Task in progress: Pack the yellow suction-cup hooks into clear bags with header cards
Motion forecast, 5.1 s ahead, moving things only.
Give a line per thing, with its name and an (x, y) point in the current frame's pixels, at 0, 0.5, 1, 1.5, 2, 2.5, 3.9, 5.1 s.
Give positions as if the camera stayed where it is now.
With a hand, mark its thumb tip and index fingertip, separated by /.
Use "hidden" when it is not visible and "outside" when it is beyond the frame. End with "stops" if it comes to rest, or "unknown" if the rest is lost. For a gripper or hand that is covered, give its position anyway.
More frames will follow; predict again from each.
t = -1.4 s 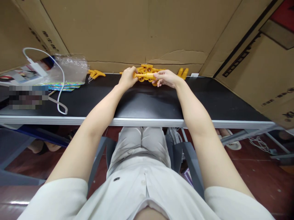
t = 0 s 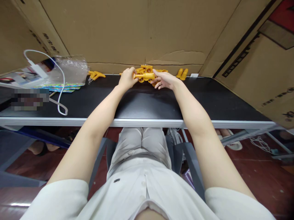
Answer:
yellow corkscrew with sleeve fitted: (144, 76) (144, 75) (144, 76) (144, 73) (143, 70) (142, 67) (149, 69) (149, 69)
left hand: (139, 78)/(138, 73) (140, 78)/(138, 73) (139, 80)/(136, 75) (141, 78)/(138, 70) (132, 80)/(134, 79) (134, 81)/(135, 82) (137, 82)/(138, 84) (97, 80)/(94, 76)
right hand: (149, 66)/(150, 77) (146, 71)/(151, 77) (147, 68)/(150, 77) (150, 63)/(151, 73) unknown

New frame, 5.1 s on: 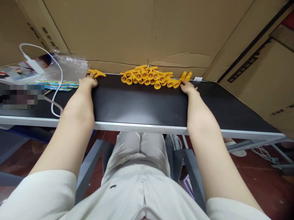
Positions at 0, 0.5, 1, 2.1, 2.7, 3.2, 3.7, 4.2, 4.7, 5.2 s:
yellow T-handle with metal screw: (95, 74) (102, 75) (110, 76) (114, 76) (119, 68) (141, 72) (144, 79) stops
yellow plastic sleeve: (188, 76) (188, 76) (188, 76) (188, 76) (188, 76) (191, 75) (157, 77) (161, 78) (158, 79) (157, 79)
left hand: (96, 80)/(93, 75) (103, 82)/(103, 79) (113, 81)/(108, 79) (117, 77)/(114, 73) (119, 74)/(117, 74) (138, 78)/(140, 70) (140, 84)/(141, 76) (136, 82)/(138, 75) stops
right hand: (180, 85)/(181, 81) (180, 85)/(181, 81) (180, 85)/(181, 81) (180, 85)/(180, 82) (180, 87)/(180, 84) (188, 77)/(191, 71) (156, 82)/(158, 74) (160, 84)/(161, 77) (155, 85)/(157, 78) (154, 85)/(158, 78)

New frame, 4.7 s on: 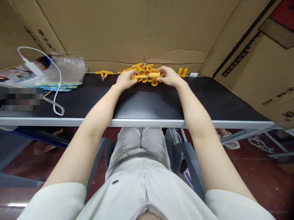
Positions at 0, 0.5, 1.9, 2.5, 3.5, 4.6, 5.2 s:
right hand: (152, 82)/(154, 74) (151, 81)/(155, 74) (149, 69)/(153, 74) (156, 61)/(154, 81) (149, 70)/(155, 74) (148, 72)/(152, 74) (152, 59)/(151, 74)

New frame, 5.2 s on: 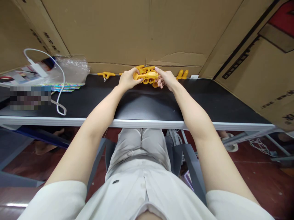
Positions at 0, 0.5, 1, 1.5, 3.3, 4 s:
yellow T-handle with metal screw: (139, 76) (139, 76) (139, 76) (139, 76) (149, 52) (149, 66)
yellow plastic sleeve: (152, 75) (152, 76) (151, 75) (152, 75) (158, 52) (148, 68)
left hand: (141, 80)/(138, 75) (140, 80)/(139, 73) (139, 80)/(139, 73) (140, 80)/(140, 73) (128, 81)/(127, 71) (131, 81)/(130, 71)
right hand: (153, 61)/(152, 76) (155, 63)/(152, 79) (150, 70)/(154, 77) (152, 67)/(153, 73) (147, 49)/(151, 48) (150, 62)/(154, 63)

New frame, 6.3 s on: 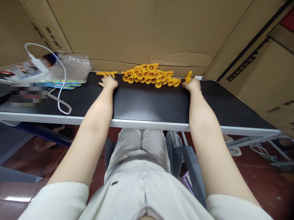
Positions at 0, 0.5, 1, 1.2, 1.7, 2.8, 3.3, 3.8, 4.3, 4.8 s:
yellow T-handle with metal screw: (104, 74) (103, 77) (116, 70) (126, 77) hidden (139, 77) (141, 73) (141, 77) stops
yellow plastic sleeve: (188, 77) (188, 77) (189, 80) (190, 80) (191, 76) (160, 78) (156, 75) (155, 78) stops
left hand: (119, 82)/(113, 77) (120, 79)/(114, 73) (114, 61)/(115, 64) (129, 69)/(126, 70) unknown

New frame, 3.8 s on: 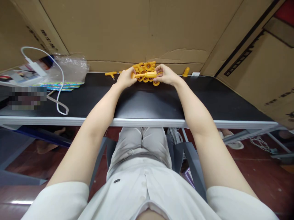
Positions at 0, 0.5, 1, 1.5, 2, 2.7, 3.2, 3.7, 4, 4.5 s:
yellow T-handle with metal screw: (138, 75) (138, 75) (138, 75) (138, 75) (138, 74) (138, 75) (138, 75) (138, 75) (138, 76) (158, 50)
yellow plastic sleeve: (151, 75) (150, 75) (150, 74) (150, 73) (150, 73) (149, 74) (150, 74) (150, 73) (150, 74) (171, 56)
left hand: (134, 80)/(135, 74) (135, 79)/(135, 75) (137, 78)/(136, 74) (139, 78)/(138, 72) (139, 78)/(137, 73) (140, 79)/(137, 73) (140, 79)/(138, 73) (139, 79)/(137, 74) (139, 80)/(139, 73) (128, 75)/(124, 61)
right hand: (148, 80)/(152, 72) (151, 62)/(151, 79) (151, 62)/(153, 77) (153, 60)/(150, 76) (149, 72)/(151, 71) (148, 72)/(152, 75) (149, 64)/(152, 76) (148, 72)/(153, 73) (149, 69)/(154, 74) (172, 46)/(172, 57)

